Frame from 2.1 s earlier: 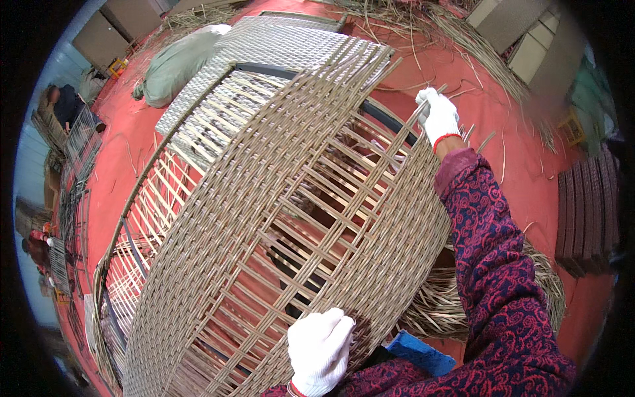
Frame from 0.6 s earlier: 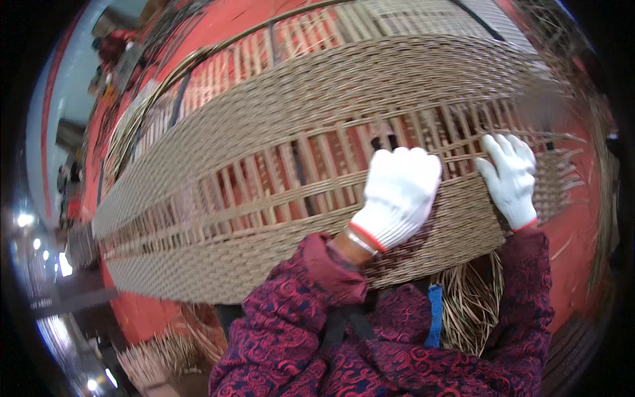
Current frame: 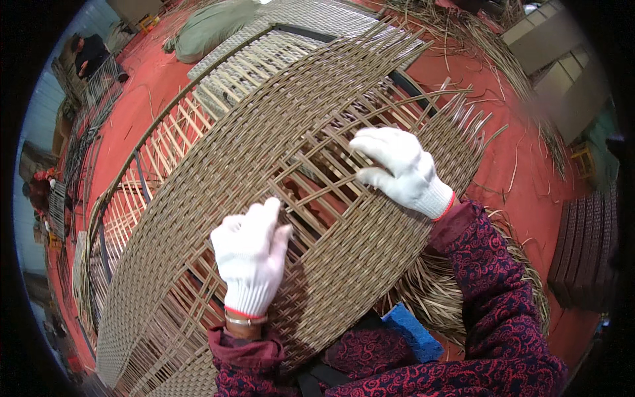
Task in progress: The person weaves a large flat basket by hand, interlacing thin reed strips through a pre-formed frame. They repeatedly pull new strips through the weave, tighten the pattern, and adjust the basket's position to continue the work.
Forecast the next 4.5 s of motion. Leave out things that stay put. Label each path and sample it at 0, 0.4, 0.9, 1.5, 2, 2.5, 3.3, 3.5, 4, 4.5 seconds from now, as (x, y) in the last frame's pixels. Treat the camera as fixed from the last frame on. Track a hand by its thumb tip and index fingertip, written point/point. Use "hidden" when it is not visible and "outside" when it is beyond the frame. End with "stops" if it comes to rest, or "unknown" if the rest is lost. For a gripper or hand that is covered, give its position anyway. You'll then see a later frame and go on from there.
thin brown weft strip: (226, 260) (225, 244) (216, 258) (216, 258) (219, 245) (209, 263) (179, 300) (181, 294) (167, 322) (167, 322)
left hand: (286, 234)/(273, 203) (305, 256)/(292, 219) (311, 254)/(298, 226) (337, 250)/(325, 215) (333, 244)/(324, 210) (325, 251)/(320, 217) (250, 277)/(237, 268) (262, 285)/(250, 279) (261, 322)/(250, 304) (234, 332)/(213, 318)
right hand: (363, 177)/(363, 151) (374, 115)/(375, 107) (403, 152)/(407, 135) (355, 235)/(355, 199) (327, 173)/(324, 163) (313, 158)/(313, 153) (254, 226)/(251, 222) (255, 221)/(247, 218) (276, 246)/(255, 233) (268, 311)/(268, 286)

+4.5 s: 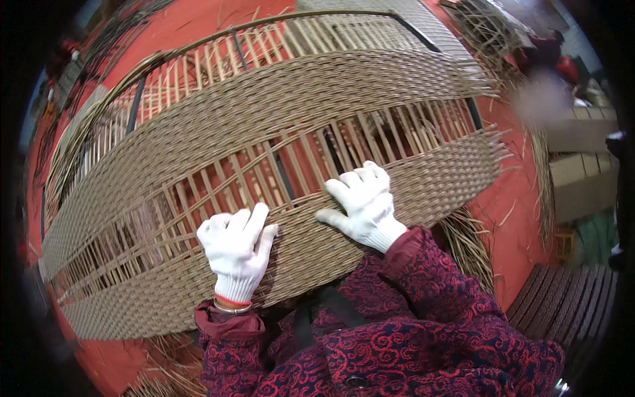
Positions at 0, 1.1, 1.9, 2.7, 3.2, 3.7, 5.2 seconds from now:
thin brown weft strip: (238, 174) (238, 174) (238, 174) (238, 174) (141, 268) (131, 235) (197, 187)
left hand: (271, 230)/(263, 204) (268, 222)/(246, 229) (269, 249)/(271, 222) (208, 270)/(189, 256) (156, 286)/(137, 276) (133, 253)/(121, 242) (212, 217)/(206, 191)
right hand: (319, 217)/(333, 191) (364, 159)/(381, 169) (320, 200)/(335, 166) (247, 245)/(247, 216) (191, 275)/(181, 246) (167, 250)/(165, 222) (293, 190)/(291, 178)

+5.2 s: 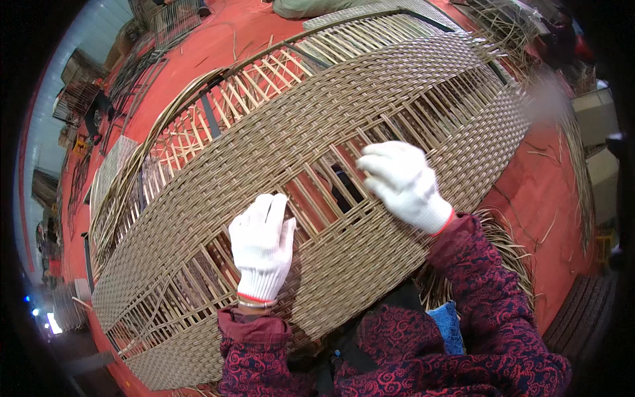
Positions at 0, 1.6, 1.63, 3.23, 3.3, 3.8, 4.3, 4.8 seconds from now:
thin brown weft strip: (273, 189) hidden hidden (228, 226) stops
left hand: (288, 222)/(280, 194) (345, 273)/(337, 242) (330, 284)/(319, 256) (205, 348)/(191, 338) (196, 339)/(182, 329) (198, 327)/(190, 324) (252, 321)/(233, 303) (213, 319)/(196, 305)
right hand: (369, 178)/(368, 165) (349, 227)/(358, 205) (350, 222)/(359, 202) (229, 321)/(204, 298) (221, 322)/(197, 295) (224, 330)/(215, 311) (287, 281)/(288, 248) (257, 287)/(243, 270)

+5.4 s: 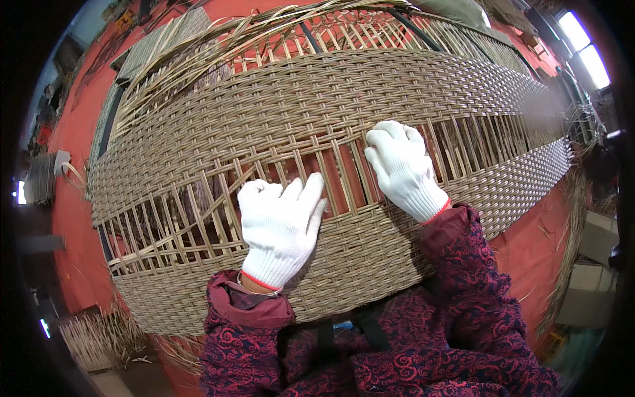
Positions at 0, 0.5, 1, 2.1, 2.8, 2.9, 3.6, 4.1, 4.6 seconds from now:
thin brown weft strip: (342, 140) (342, 133) (280, 144) (226, 190) (226, 190) (226, 190) (183, 222) (164, 211) (160, 200)
left hand: (317, 204)/(314, 180) (313, 173)/(309, 151) (332, 244)/(326, 215) (198, 274)/(176, 265) (156, 272)/(136, 268) (142, 277)/(129, 272) (110, 261)/(108, 257) (108, 256)/(111, 250) (101, 214)/(100, 222)
right hand: (368, 153)/(370, 141) (366, 152)/(376, 135) (351, 132)/(354, 123) (225, 263)/(195, 240) (189, 282)/(169, 254) (189, 282)/(170, 254) (189, 218)/(190, 213) (183, 209)/(188, 206) (177, 219)/(168, 210)

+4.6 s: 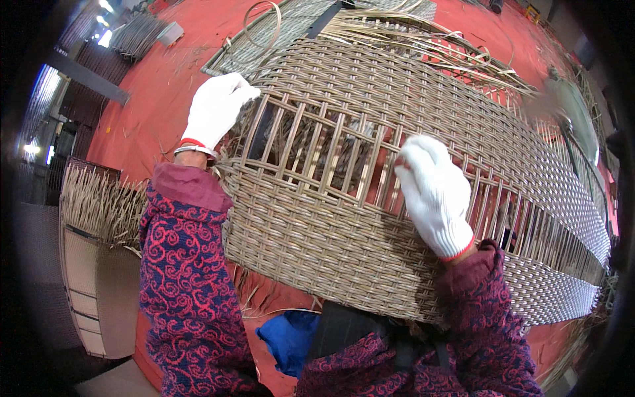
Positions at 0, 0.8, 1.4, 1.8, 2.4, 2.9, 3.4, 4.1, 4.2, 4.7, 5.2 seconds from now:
thin brown weft strip: (362, 136) (379, 133) (446, 161) (426, 149) hidden hidden hidden hidden hidden hidden hidden
left hand: (256, 92)/(242, 100) (338, 138)/(333, 130) (357, 169)/(369, 152) (373, 226)/(380, 203) (287, 189)/(280, 166) (235, 165)/(232, 155) (247, 200)/(237, 158) (278, 221)/(266, 189) (280, 219)/(268, 190) (426, 285)/(440, 263) (472, 333)/(487, 323)
right hand: (401, 172)/(403, 158) (397, 174)/(401, 153) (477, 210)/(481, 199) (467, 198)/(473, 179) (426, 260)/(445, 245) (438, 317)/(456, 288) (478, 347)/(482, 343) (462, 343)/(468, 336) (466, 344)/(470, 339) (487, 349)/(483, 347) (489, 346)/(486, 343)

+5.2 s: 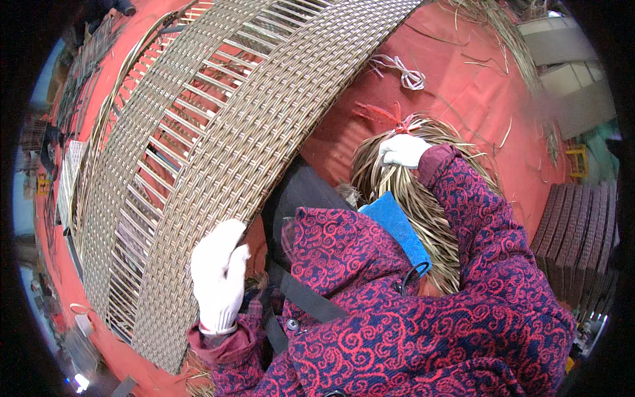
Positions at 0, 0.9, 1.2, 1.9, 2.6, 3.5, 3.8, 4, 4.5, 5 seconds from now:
long tan reed strips (small bunch): hidden (395, 166) (391, 176) (356, 189) (179, 209) (146, 369) (97, 370) outside outside (172, 362)
left hand: (245, 248)/(243, 224) (391, 165)/(394, 172) (375, 177)/(381, 177) (350, 176)/(360, 175) (213, 264)/(207, 172) outside outside outside unknown
right hand: (383, 160)/(381, 160) (392, 163)/(385, 161) (405, 168)/(396, 162) (370, 174)/(351, 156) (202, 130)/(196, 111) (338, 165)/(346, 167) (310, 130)/(310, 138) (63, 269)/(75, 255) (111, 385)/(105, 373) (173, 349)/(169, 340)

